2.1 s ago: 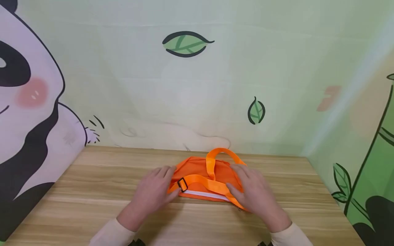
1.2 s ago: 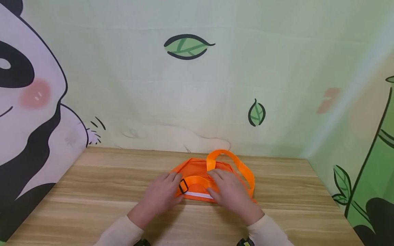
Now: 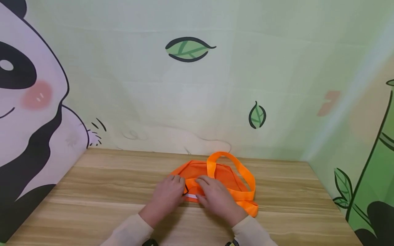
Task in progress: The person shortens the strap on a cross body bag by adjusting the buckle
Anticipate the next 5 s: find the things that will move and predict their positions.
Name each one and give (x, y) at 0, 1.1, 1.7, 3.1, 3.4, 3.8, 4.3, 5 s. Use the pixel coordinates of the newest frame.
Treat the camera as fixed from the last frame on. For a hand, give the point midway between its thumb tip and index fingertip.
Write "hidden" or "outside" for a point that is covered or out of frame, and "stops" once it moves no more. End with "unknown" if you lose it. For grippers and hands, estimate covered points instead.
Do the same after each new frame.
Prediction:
left hand: (182, 186) (183, 181) (185, 179) (188, 176) (189, 176) (189, 175) (186, 173) (184, 173)

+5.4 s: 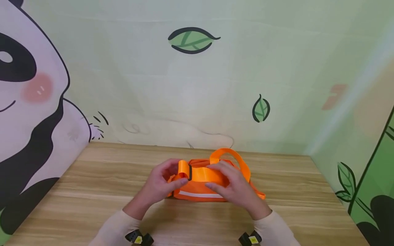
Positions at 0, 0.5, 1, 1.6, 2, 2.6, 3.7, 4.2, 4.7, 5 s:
left hand: (187, 167) (190, 172) (191, 173) (193, 176) (193, 180) (183, 182) (160, 182) (179, 184) stops
right hand: (202, 172) (196, 175) (196, 177) (196, 178) (195, 179) (201, 177) (206, 177) (200, 177) stops

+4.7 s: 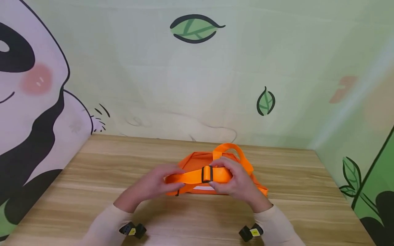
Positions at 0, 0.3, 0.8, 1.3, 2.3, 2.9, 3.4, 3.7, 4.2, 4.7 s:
left hand: (184, 177) (182, 177) (198, 174) (191, 171) (193, 168) (189, 164) (191, 167) stops
right hand: (206, 171) (204, 171) (199, 171) (205, 171) (198, 173) (204, 171) (200, 173) (197, 174) (206, 171) (201, 172)

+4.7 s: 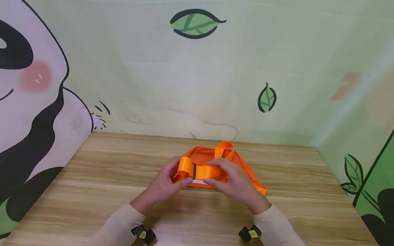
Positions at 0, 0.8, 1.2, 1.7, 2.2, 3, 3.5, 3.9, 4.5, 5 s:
left hand: (192, 166) (196, 169) (197, 165) (196, 167) (194, 174) (179, 175) (165, 173) (181, 172) (198, 167) (193, 167)

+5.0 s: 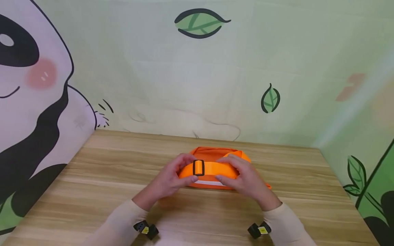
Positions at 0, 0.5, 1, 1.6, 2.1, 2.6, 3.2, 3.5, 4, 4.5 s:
right hand: (212, 167) (206, 166) (202, 168) (199, 167) (202, 168) (198, 169) (205, 168) (201, 170) (206, 169) (206, 168)

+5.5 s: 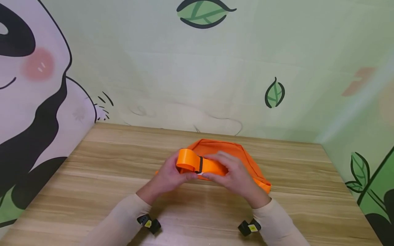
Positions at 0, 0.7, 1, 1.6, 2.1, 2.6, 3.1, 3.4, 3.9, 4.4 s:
left hand: (197, 162) (198, 166) (196, 169) (183, 167) (163, 167) (164, 168) (198, 166) (202, 165) (200, 163) (200, 161)
right hand: (200, 164) (200, 166) (201, 166) (207, 166) (210, 166) (209, 165) (206, 164) (207, 164) (211, 164) (206, 165)

